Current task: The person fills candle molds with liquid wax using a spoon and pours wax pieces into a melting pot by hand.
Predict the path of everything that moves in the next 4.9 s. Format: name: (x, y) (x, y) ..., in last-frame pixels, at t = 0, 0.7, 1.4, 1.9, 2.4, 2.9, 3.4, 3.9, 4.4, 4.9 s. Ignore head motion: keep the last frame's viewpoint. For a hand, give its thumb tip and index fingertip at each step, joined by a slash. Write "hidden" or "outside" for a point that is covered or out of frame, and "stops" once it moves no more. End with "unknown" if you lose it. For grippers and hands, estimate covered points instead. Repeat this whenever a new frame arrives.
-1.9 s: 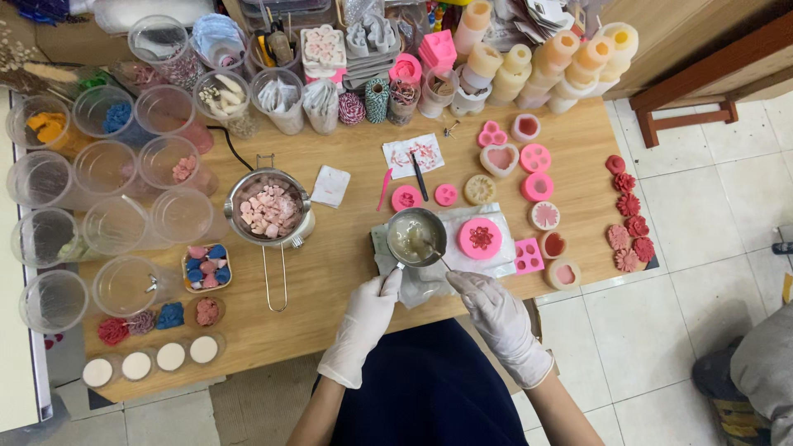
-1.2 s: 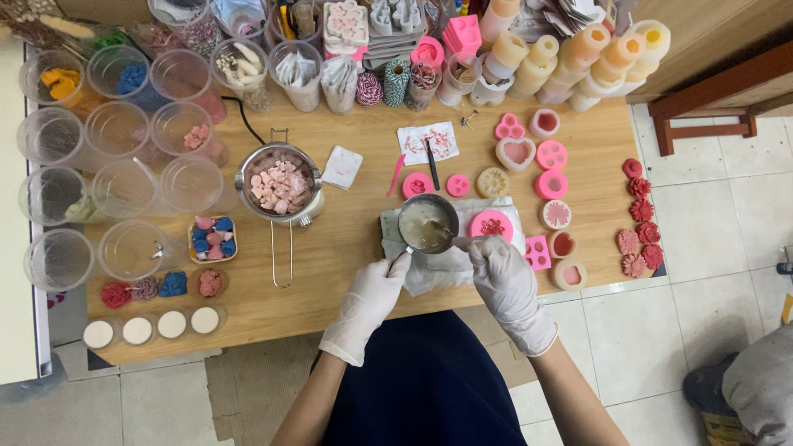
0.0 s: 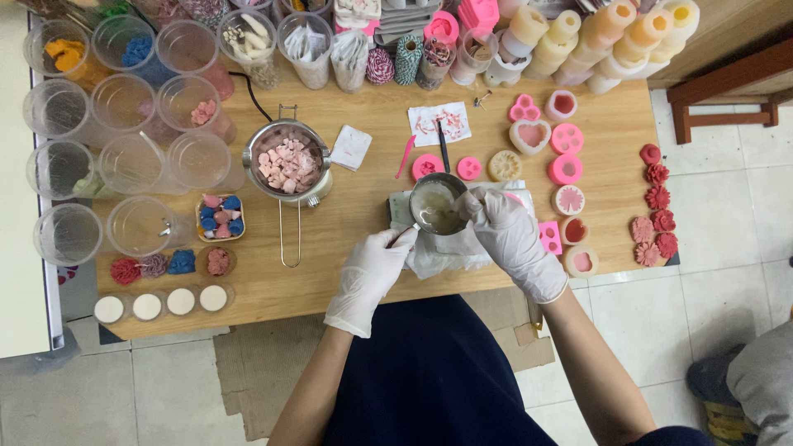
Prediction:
small gold metal spoon: (456, 211) (453, 196) (470, 192) (456, 197) (443, 206) (448, 210) (466, 203) (459, 195) (451, 209) (464, 199)
right hand: (468, 204)/(463, 212) (471, 184)/(465, 192) (479, 183)/(474, 196) (479, 184)/(472, 192) (474, 189)/(464, 193) (477, 195)/(475, 189) (475, 192)/(468, 204) (483, 183)/(481, 191) (471, 193)/(470, 197) (473, 191)/(473, 208)

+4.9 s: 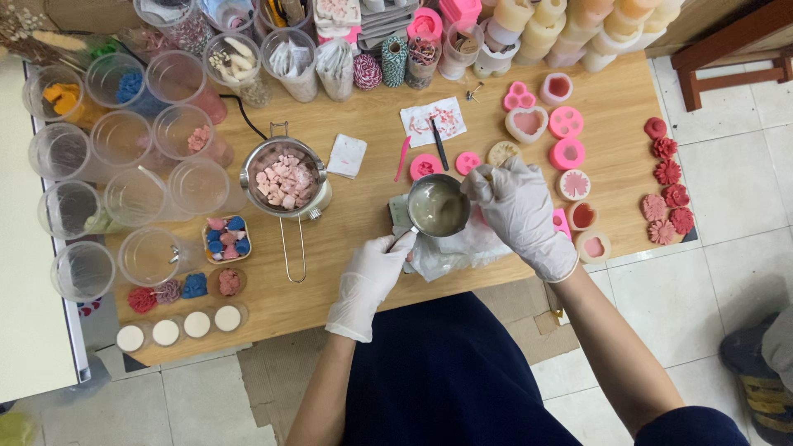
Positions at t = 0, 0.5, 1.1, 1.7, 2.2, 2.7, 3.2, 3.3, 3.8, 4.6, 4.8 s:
small gold metal spoon: (462, 193) (456, 196) (456, 190) (455, 202) (474, 221) (470, 221) (465, 193) stops
right hand: (469, 185)/(471, 202) (473, 181)/(472, 189) (472, 187)/(469, 191) (470, 187)/(476, 195) (493, 228)/(491, 231) (488, 228)/(488, 226) (480, 191)/(489, 162) (515, 186)/(531, 166) (469, 242)/(458, 226) (460, 262)/(467, 248) (469, 263)/(475, 261)

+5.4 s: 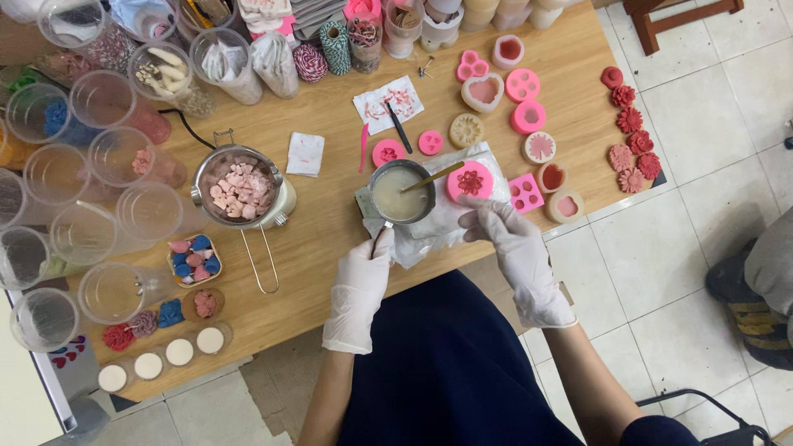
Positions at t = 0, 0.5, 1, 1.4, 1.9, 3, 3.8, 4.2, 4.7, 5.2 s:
small metal saucepan with brown handle: (401, 192) (401, 192) (405, 192) (410, 191) (420, 201) (406, 197) hidden hidden (398, 187) (400, 183)
small gold metal spoon: (430, 178) (410, 184) (420, 179) (433, 178) (438, 188) (426, 184) hidden hidden (425, 171) (423, 176)
left hand: (390, 230)/(391, 257) (389, 229)/(387, 261) (389, 228)/(386, 259) (392, 226)/(386, 253) (400, 236)/(393, 255) (398, 256)/(360, 213) (310, 235)/(317, 236) (298, 224)/(305, 231) (380, 224)/(377, 239) (382, 228)/(378, 248)
right hand: (482, 211)/(466, 201) (421, 170)/(416, 172) (438, 182)/(429, 178) (441, 174)/(436, 178) (449, 187)/(445, 189) (447, 186)/(442, 185) (341, 152)/(337, 147) (320, 150)/(315, 145) (436, 168)/(433, 172) (432, 172)/(433, 174)

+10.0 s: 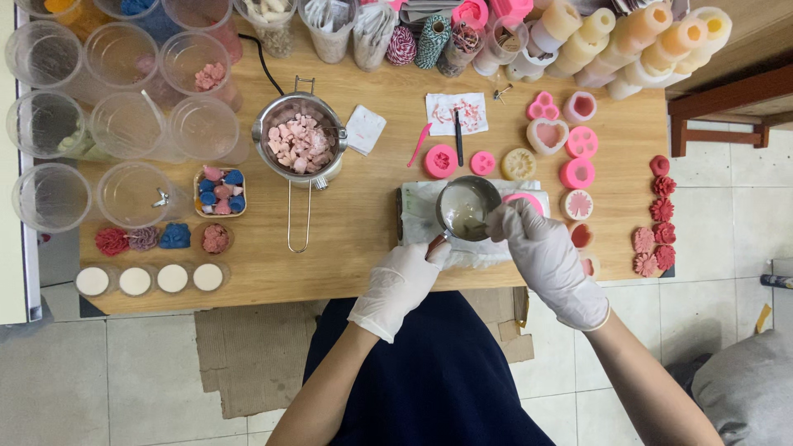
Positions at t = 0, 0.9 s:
small gold metal spoon: (484, 224) (499, 208)
right hand: (505, 218)/(502, 220) (511, 206)/(510, 205)

